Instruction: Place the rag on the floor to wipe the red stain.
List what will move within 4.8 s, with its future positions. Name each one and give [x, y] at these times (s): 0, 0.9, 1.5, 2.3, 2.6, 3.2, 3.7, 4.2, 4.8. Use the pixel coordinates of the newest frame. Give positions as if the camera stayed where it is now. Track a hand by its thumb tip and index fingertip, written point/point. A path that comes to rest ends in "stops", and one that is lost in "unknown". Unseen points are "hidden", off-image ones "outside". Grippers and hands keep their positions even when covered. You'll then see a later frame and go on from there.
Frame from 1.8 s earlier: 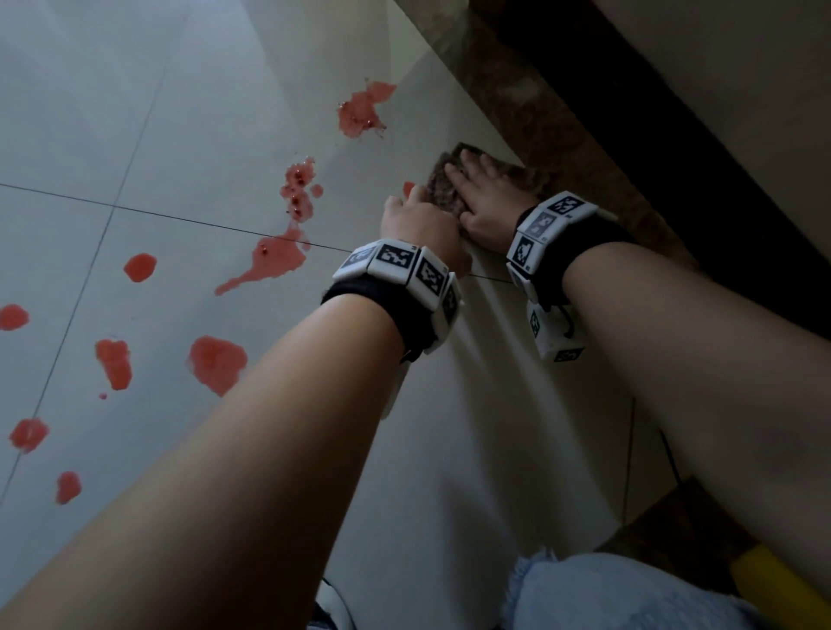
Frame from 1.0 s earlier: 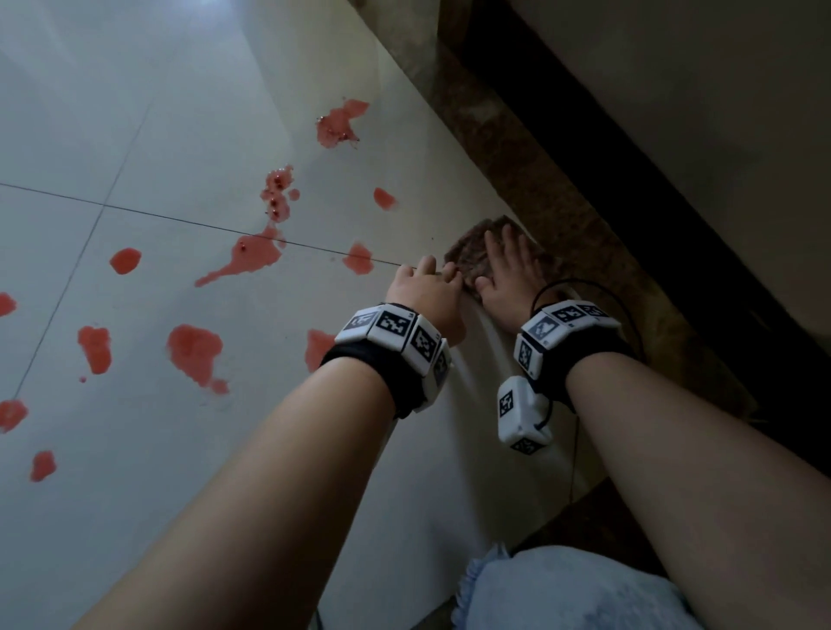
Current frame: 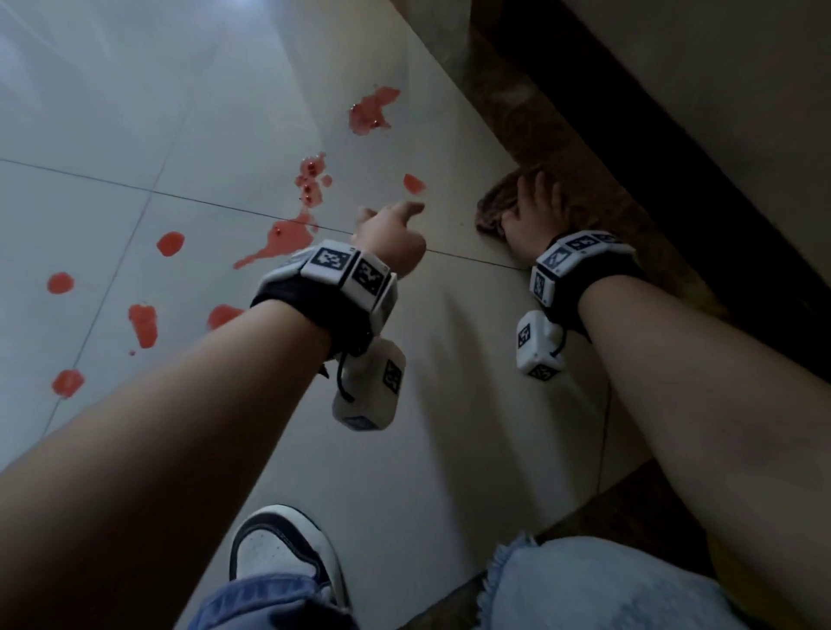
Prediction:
brown striped rag: [517, 205] [454, 237] [456, 278] [426, 318] [403, 333] [356, 318] [363, 272] [419, 268] [403, 289]
left hand: [404, 248]/[418, 206] [420, 307]/[429, 258] [436, 331]/[445, 278] [399, 384]/[411, 336] [378, 405]/[386, 349] [334, 363]/[330, 347] [350, 319]/[346, 290] [408, 324]/[401, 276] [372, 349]/[382, 311]
right hand: [507, 214]/[523, 177] [443, 270]/[433, 217] [478, 303]/[478, 250] [448, 346]/[417, 296] [430, 359]/[398, 310] [364, 354]/[361, 297] [373, 301]/[373, 252] [423, 302]/[432, 253] [416, 316]/[408, 274]

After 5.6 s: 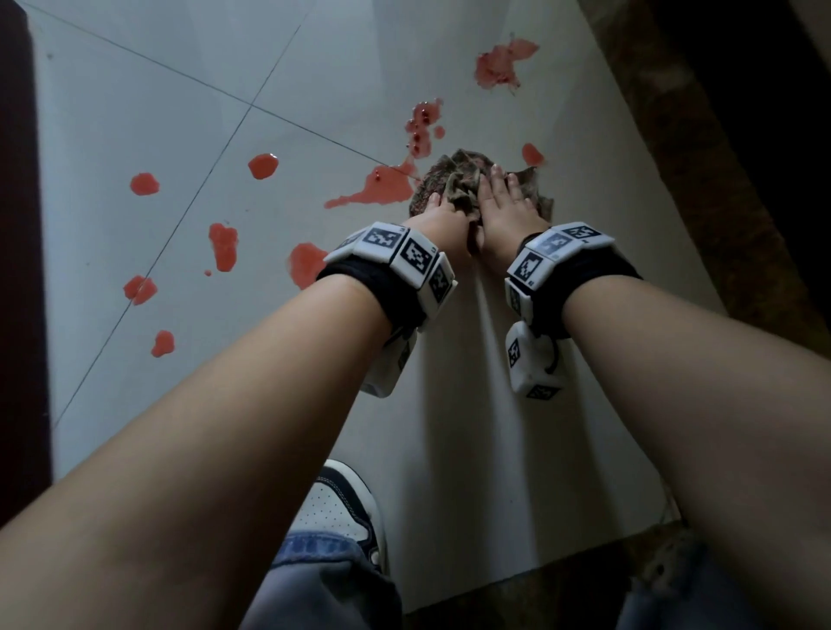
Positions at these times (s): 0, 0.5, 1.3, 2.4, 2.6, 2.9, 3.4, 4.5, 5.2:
brown striped rag: [478, 192] [496, 181] [552, 168] [494, 220] [494, 217] [491, 195] [501, 162] [582, 81] [532, 44]
left hand: [463, 245]/[461, 208] [456, 231]/[476, 162] [531, 206]/[533, 159] [450, 257]/[467, 216] [459, 255]/[466, 211] [461, 230]/[461, 189] [477, 215]/[475, 176] [556, 108]/[560, 75] [524, 85]/[515, 61]
right hand: [480, 221]/[485, 175] [488, 210]/[506, 161] [542, 198]/[568, 152] [476, 242]/[501, 196] [476, 240]/[498, 193] [475, 219]/[495, 175] [487, 187]/[507, 148] [570, 108]/[596, 73] [537, 73]/[536, 24]

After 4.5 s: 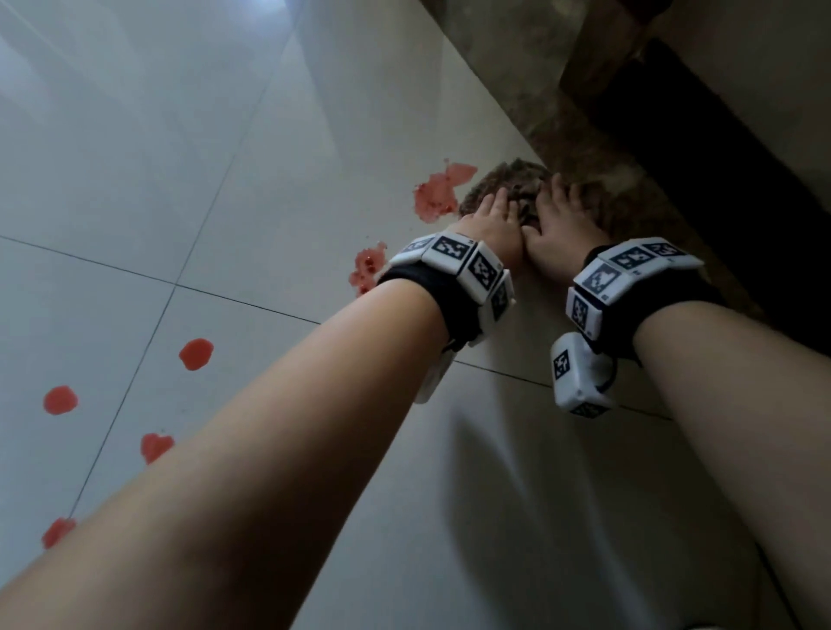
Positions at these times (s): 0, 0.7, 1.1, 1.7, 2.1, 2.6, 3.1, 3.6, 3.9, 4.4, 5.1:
brown striped rag: [530, 199] [469, 168] [430, 196] [415, 274] [436, 320] [399, 349] [361, 365] [300, 369] [280, 344] [317, 297] [389, 337]
left hand: [509, 236]/[505, 195] [470, 213]/[456, 184] [418, 254]/[407, 204] [403, 337]/[387, 278] [409, 383]/[402, 328] [392, 445]/[372, 365] [354, 476]/[333, 389] [300, 492]/[277, 400] [273, 431]/[254, 369] [299, 354]/[284, 305] [366, 421]/[360, 345]
right hand: [524, 225]/[542, 182] [481, 195]/[470, 145] [437, 229]/[415, 177] [426, 307]/[401, 253] [433, 345]/[423, 292] [392, 376]/[384, 319] [353, 392]/[334, 336] [294, 399]/[273, 344] [271, 371]/[261, 316] [305, 321]/[320, 266] [381, 363]/[387, 301]

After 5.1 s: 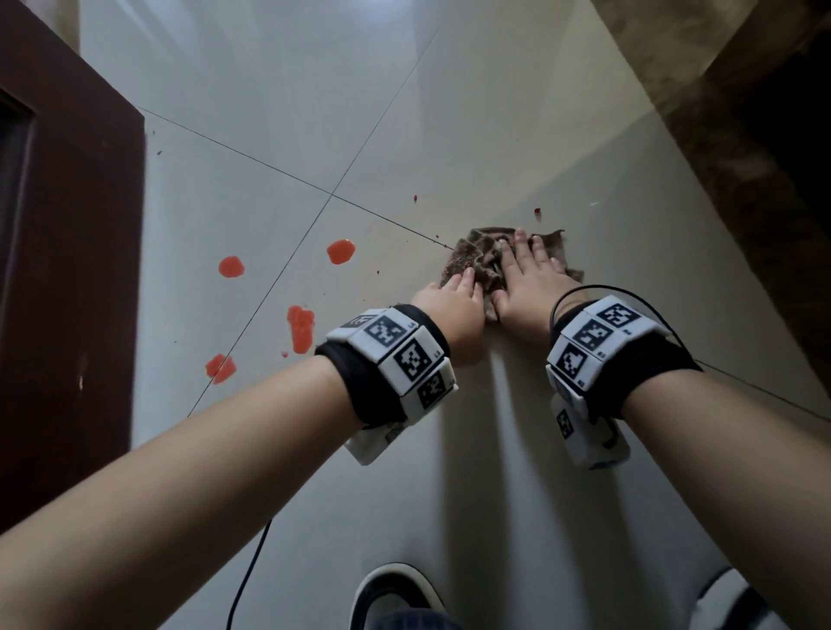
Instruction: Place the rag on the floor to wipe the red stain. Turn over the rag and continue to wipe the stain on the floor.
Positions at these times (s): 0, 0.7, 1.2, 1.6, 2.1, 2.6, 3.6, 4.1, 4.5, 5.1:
brown striped rag: [506, 266] [517, 272] [513, 275] [512, 225] [487, 188] [472, 219] outside [452, 251] [460, 246] [466, 256]
left hand: [477, 330]/[479, 269] [493, 271]/[487, 267] [459, 242]/[468, 221] [393, 210]/[421, 201] [312, 94]/[336, 88] [460, 86]/[513, 91] outside [352, 259]/[380, 268] [437, 226]/[444, 175] [444, 257]/[466, 211]
right hand: [493, 289]/[505, 240] [550, 245]/[539, 227] [558, 246]/[560, 245] [623, 196]/[623, 191] [699, 158]/[660, 140] [500, 208]/[452, 148] outside [516, 262]/[497, 262] [497, 224]/[505, 176] [495, 259]/[516, 209]

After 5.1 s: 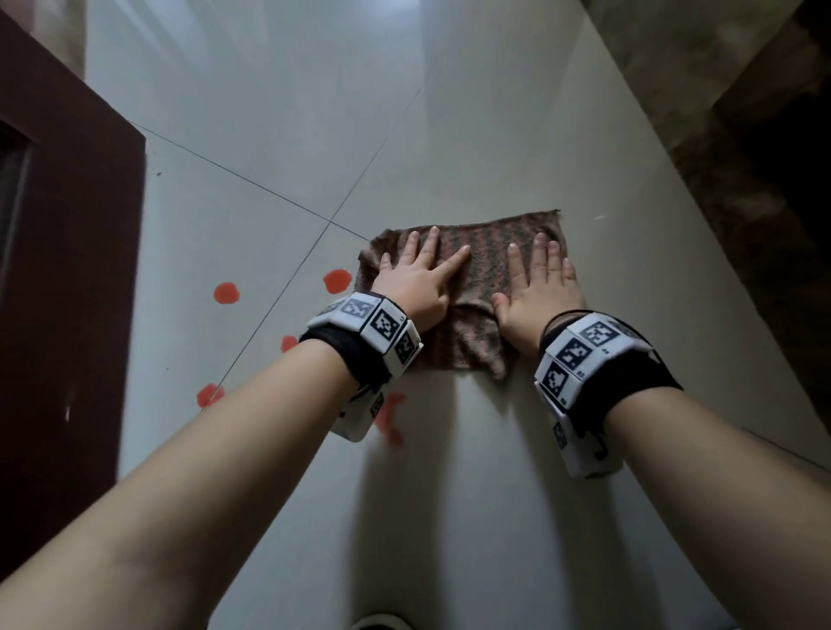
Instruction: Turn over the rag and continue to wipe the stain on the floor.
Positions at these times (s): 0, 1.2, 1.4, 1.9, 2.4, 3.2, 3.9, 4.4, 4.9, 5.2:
brown striped rag: [465, 288] [409, 392] [401, 401] [370, 425] [323, 416] [300, 395] [314, 348] [338, 333] [358, 350] [352, 367]
left hand: [442, 289]/[466, 243] [370, 438]/[410, 382] [366, 451]/[406, 397] [332, 476]/[376, 428] [293, 463]/[306, 407] [273, 392]/[272, 343] [285, 330]/[288, 286] [322, 325]/[329, 278] [341, 371]/[362, 320] [340, 392]/[351, 341]
right hand: [494, 292]/[516, 242] [429, 413]/[428, 349] [422, 423]/[415, 360] [386, 445]/[362, 385] [332, 423]/[310, 367] [296, 370]/[279, 328] [321, 321]/[322, 269] [353, 317]/[363, 265] [373, 357]/[386, 299] [369, 379]/[377, 320]

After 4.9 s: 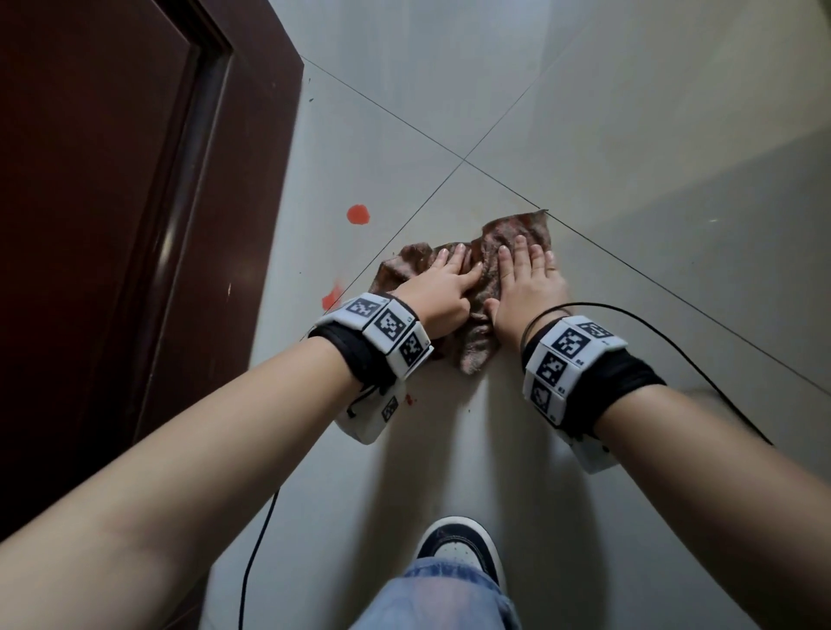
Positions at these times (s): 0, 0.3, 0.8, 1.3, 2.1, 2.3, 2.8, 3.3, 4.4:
brown striped rag: [473, 286] [465, 300] [457, 296] [472, 261] [452, 336] [439, 362] [413, 390] [388, 385] [388, 401]
left hand: [456, 301]/[480, 258] [452, 319]/[466, 276] [440, 310]/[444, 267] [456, 252]/[465, 209] [403, 371]/[449, 328] [383, 405]/[434, 361] [349, 422]/[407, 397] [338, 391]/[351, 382] [351, 475]/[383, 411]
right hand: [486, 295]/[507, 242] [479, 314]/[495, 261] [467, 293]/[478, 240] [498, 247]/[508, 193] [493, 354]/[475, 294] [510, 413]/[488, 350] [479, 429]/[455, 374] [404, 356]/[380, 335] [423, 437]/[424, 436]

